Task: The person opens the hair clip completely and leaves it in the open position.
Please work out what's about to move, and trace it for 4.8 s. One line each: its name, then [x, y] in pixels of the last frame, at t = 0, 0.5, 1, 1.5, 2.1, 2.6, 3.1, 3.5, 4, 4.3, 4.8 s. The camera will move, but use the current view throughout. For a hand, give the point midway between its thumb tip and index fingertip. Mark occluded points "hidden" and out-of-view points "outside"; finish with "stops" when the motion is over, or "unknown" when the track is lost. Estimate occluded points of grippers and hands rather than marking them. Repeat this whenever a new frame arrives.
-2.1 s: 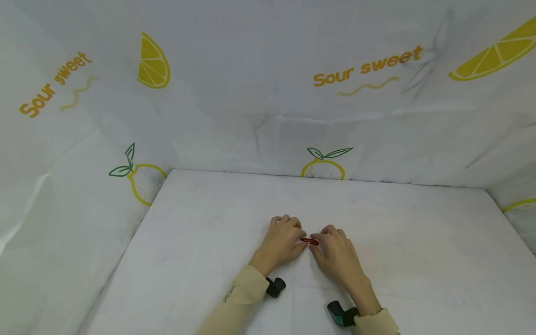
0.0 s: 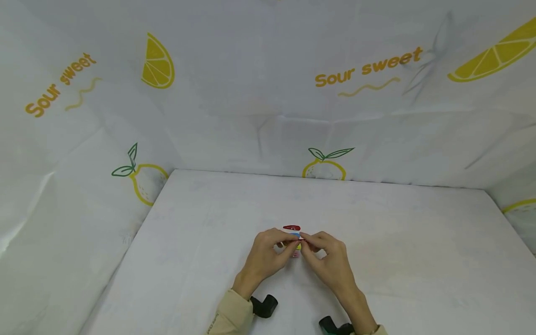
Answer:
red hair clip: [301, 239] [300, 240] [300, 240] [300, 240] [301, 240] [301, 239] [303, 239] [308, 237] [313, 235] stops
left hand: [306, 243] [304, 244] [303, 244] [304, 243] [305, 243] [306, 243] [306, 242] [311, 240] [316, 237] stops
right hand: [309, 241] [307, 243] [306, 242] [308, 242] [308, 242] [309, 242] [314, 242] [319, 241] [325, 239] stops

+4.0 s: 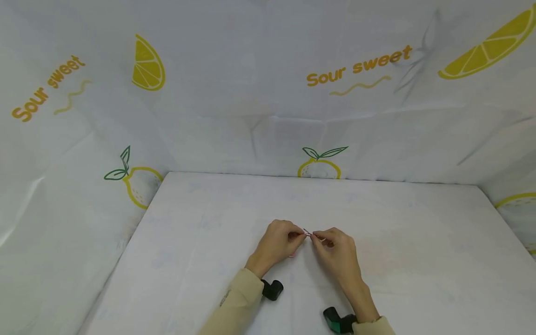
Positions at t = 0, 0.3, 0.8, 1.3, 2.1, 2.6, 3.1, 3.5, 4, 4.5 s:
left hand: [311, 237] [313, 236] [312, 236] [313, 236] [289, 230] [275, 236] [274, 240] stops
right hand: [320, 238] [322, 236] [321, 237] [321, 238] [296, 236] [282, 238] [279, 241] stops

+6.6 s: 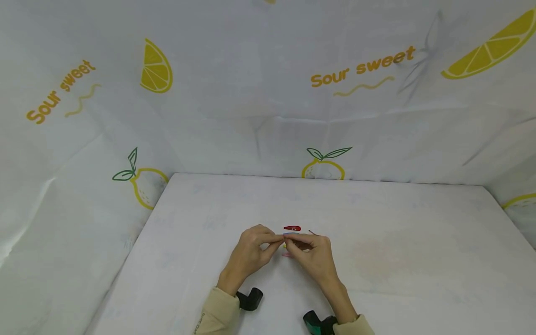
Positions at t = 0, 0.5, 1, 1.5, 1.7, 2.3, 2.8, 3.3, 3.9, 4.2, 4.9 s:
green hair clip: hidden hidden hidden hidden hidden [285, 238] [287, 237] [293, 240] [307, 246] [311, 246] [316, 246]
left hand: [290, 243] [289, 242] [289, 241] [290, 240] [290, 240] [292, 240] [292, 240] [296, 244] [310, 250] [314, 250] [318, 250]
right hand: [291, 240] [292, 240] [292, 240] [292, 240] [292, 239] [293, 240] [297, 239] [304, 245] [318, 250] [322, 250] [327, 249]

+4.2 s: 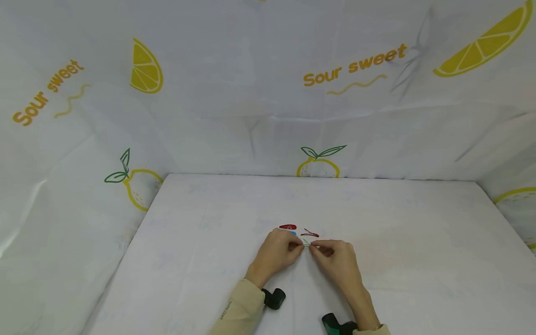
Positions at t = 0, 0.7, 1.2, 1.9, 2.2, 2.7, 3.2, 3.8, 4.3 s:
left hand: [309, 249] [313, 248] [313, 248] [298, 230] [291, 225] stops
right hand: [317, 248] [322, 248] [323, 248] [311, 236] [302, 229] [297, 228] [296, 228] stops

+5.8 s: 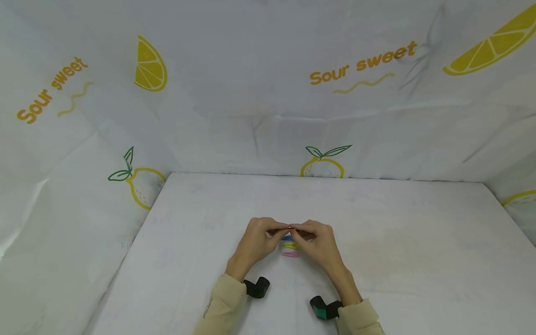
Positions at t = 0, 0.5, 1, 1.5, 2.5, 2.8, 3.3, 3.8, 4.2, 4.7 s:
red hair clip: [290, 227] [290, 231] [291, 231] [291, 231] [291, 231] [290, 232] [295, 233] [303, 238] [311, 247] [318, 255]
left hand: [296, 230] [298, 235] [297, 234] [296, 234] [296, 235] [295, 235] [298, 236] [305, 242] [312, 250] [319, 259]
right hand: [297, 231] [300, 236] [300, 235] [299, 236] [299, 236] [298, 237] [305, 238] [315, 243] [323, 253] [329, 261]

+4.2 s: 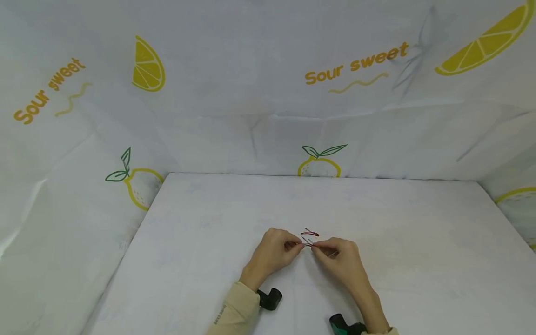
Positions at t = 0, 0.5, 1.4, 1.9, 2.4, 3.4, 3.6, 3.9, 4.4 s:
red hair clip: [308, 245] [315, 254] [316, 256] [316, 257] [313, 257] hidden hidden hidden hidden
left hand: [309, 248] [315, 257] [316, 260] [315, 260] [298, 242] [289, 238] stops
right hand: [320, 251] [326, 259] [327, 263] [328, 262] [317, 247] [296, 239] stops

